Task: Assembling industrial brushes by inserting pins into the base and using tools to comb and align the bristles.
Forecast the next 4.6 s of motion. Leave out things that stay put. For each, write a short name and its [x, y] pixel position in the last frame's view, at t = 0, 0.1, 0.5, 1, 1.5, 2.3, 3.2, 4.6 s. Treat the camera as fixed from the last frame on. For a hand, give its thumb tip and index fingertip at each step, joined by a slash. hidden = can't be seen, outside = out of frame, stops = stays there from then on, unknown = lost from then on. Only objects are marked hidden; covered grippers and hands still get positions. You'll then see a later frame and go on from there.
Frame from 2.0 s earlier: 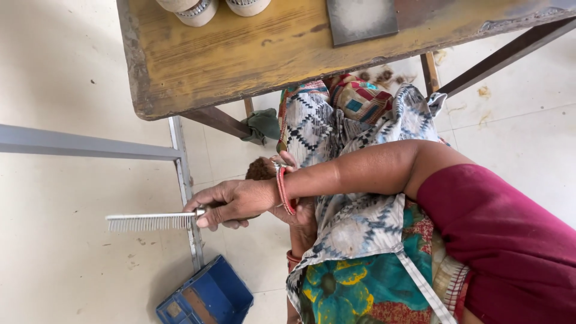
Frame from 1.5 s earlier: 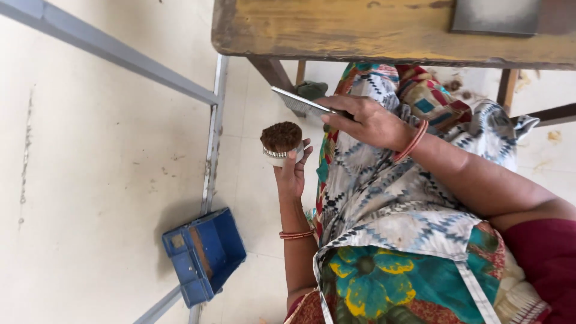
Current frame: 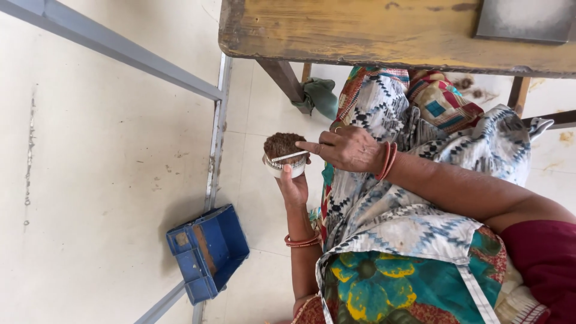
metal comb with dark handle: [304, 152] [302, 152] [295, 145] [309, 140] [301, 142] [307, 147] [300, 146] [286, 144]
round white brush with brown bristles: [285, 155] [284, 155] [280, 154] [278, 153] [284, 156] [285, 153] [279, 154] [269, 164]
left hand: [287, 165]/[277, 145] [286, 165]/[275, 145] [283, 163]/[278, 143] [282, 163]/[278, 146] [288, 165]/[271, 148] [289, 163]/[270, 146] [284, 163]/[277, 143] [271, 174]/[281, 157]
right hand: [323, 152]/[298, 141] [320, 153]/[296, 140] [310, 148]/[288, 134] [324, 143]/[305, 127] [313, 147]/[293, 133] [318, 151]/[298, 137] [309, 150]/[290, 135] [293, 151]/[276, 136]

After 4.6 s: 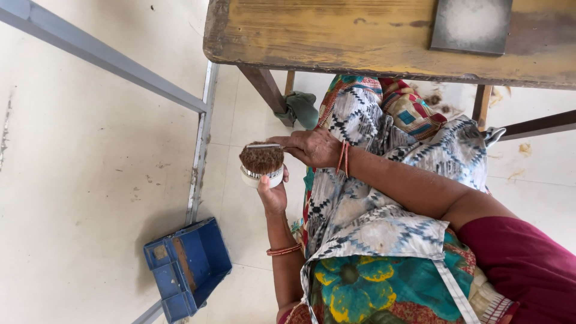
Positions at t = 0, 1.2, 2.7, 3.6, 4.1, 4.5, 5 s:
metal comb with dark handle: [278, 145] [283, 146] [292, 160] [304, 107] [291, 151] [285, 142] [369, 124]
round white brush with brown bristles: [262, 165] [268, 161] [271, 160] [303, 157] [269, 157] [277, 165] [279, 164]
left hand: [264, 175]/[274, 158] [272, 170]/[273, 150] [267, 173]/[270, 152] [312, 188]/[290, 147] [267, 166]/[274, 149] [280, 178]/[283, 158] [272, 167]/[272, 145]
right hand: [285, 152]/[269, 137] [294, 152]/[274, 135] [304, 157]/[284, 144] [311, 114]/[305, 101] [304, 154]/[281, 139] [296, 150]/[279, 131] [371, 137]/[368, 126]

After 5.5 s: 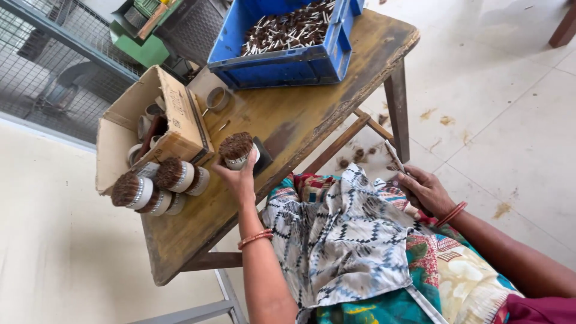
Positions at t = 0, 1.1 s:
metal comb with dark handle: [400, 166] [421, 165]
round white brush with brown bristles: [239, 151] [308, 100]
left hand: [252, 153]/[223, 154] [293, 105]/[243, 89]
right hand: [402, 176]/[394, 170] [423, 175]/[412, 169]

